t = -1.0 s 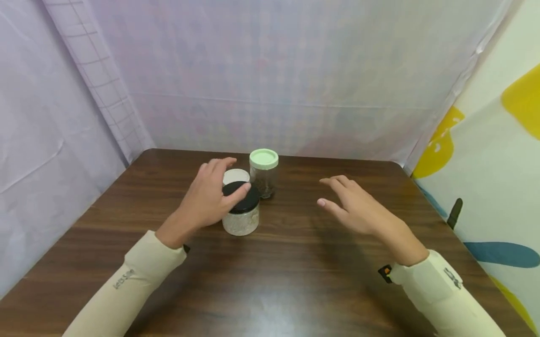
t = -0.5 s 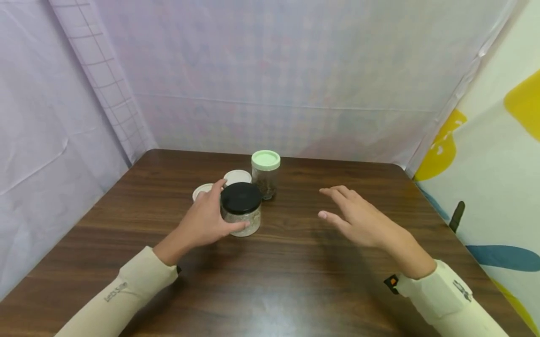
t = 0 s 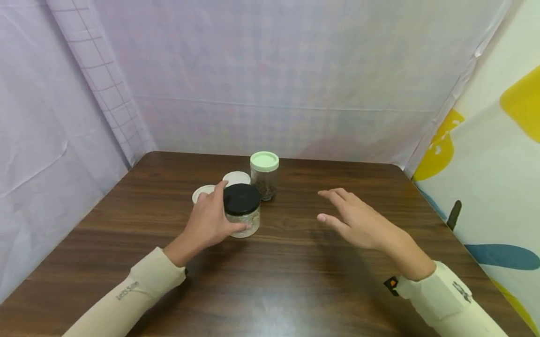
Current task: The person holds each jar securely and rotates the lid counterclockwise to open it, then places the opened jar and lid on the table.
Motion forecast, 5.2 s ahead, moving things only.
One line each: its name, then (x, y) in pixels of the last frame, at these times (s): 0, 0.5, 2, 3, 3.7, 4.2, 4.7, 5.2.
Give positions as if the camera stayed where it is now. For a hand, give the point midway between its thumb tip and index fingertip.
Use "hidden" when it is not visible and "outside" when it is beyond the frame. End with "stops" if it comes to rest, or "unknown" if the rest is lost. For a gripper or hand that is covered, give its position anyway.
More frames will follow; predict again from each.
wide clear jar of oats: (243, 220) (252, 224) (269, 219) (308, 230) (310, 228) (310, 232) stops
black jar lid: (241, 198) (249, 202) (267, 197) (305, 200) (306, 195) (306, 199) stops
left hand: (237, 201) (244, 204) (270, 207) (305, 211) (313, 211) (313, 215) (311, 213) (314, 216)
right hand: (316, 204) (314, 204) (310, 198) (289, 197) (295, 193) (295, 197) (293, 198) (291, 200)

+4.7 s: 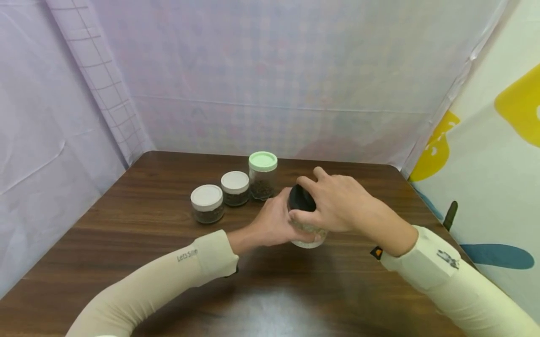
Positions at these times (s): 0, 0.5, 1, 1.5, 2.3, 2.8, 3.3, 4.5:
wide clear jar of oats: (308, 231) (308, 233) (306, 242) (310, 245) stops
black jar lid: (303, 199) (304, 201) (306, 217) (310, 222) (307, 211) (310, 220) (308, 212) (311, 218)
left hand: (309, 213) (312, 216) (312, 229) (313, 231) (312, 226) (313, 229) (312, 228) (316, 227)
right hand: (291, 198) (290, 199) (293, 219) (298, 222) (298, 209) (305, 224) (290, 209) (307, 222)

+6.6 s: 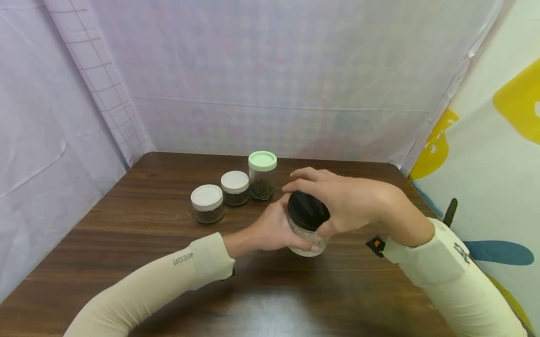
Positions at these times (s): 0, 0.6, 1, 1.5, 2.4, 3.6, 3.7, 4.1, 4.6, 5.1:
wide clear jar of oats: (308, 238) (306, 234) (306, 235) (307, 238) (309, 236) (307, 237) (308, 232) (308, 226) stops
black jar lid: (308, 211) (304, 202) (305, 208) (308, 215) (307, 205) (309, 211) (313, 205) (344, 170) (352, 184) (350, 201)
right hand: (296, 212) (299, 197) (297, 207) (301, 220) (301, 203) (302, 217) (307, 208) (331, 171) (342, 180) (341, 198)

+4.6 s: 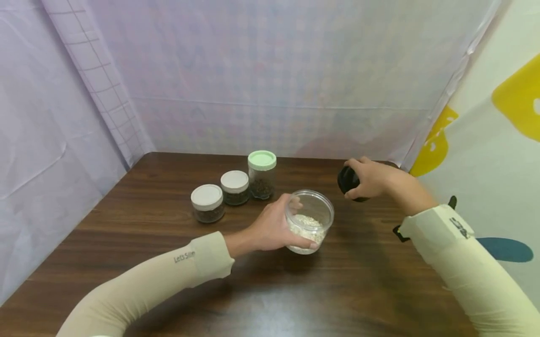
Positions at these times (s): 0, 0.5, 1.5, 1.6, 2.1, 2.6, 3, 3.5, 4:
wide clear jar of oats: (309, 224) (307, 224) (308, 223) (308, 223) (305, 218) (298, 195) (303, 180) (306, 185) (308, 189)
black jar lid: (351, 183) (350, 200) (352, 210) stops
left hand: (305, 221) (304, 222) (304, 221) (304, 221) (301, 216) (296, 193) (300, 179) (302, 183) (303, 185)
right hand: (342, 179) (340, 196) (340, 203) (340, 203) (338, 203) (331, 186) (327, 180) unknown

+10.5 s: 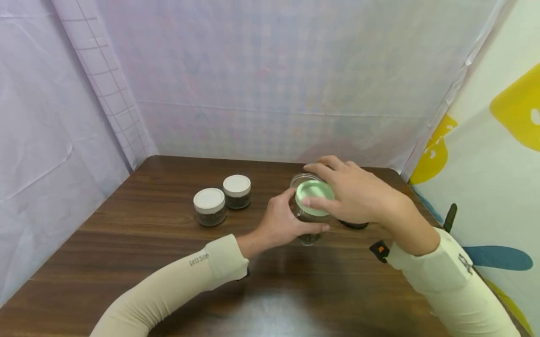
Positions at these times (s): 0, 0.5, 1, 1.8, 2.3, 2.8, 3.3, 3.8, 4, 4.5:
tall clear jar with dark contents: (311, 224) (310, 227) (312, 231) (312, 231) (312, 231) (312, 232) (314, 231) (314, 231) (313, 232) (314, 236)
light green jar lid: (316, 198) (313, 199) (316, 208) (316, 205) (312, 203) (314, 209) (318, 205) (315, 203) (316, 206) (316, 208)
right hand: (303, 184) (305, 194) (310, 210) (307, 192) (298, 200) (307, 213) (310, 183) (304, 201) (306, 206) (300, 210)

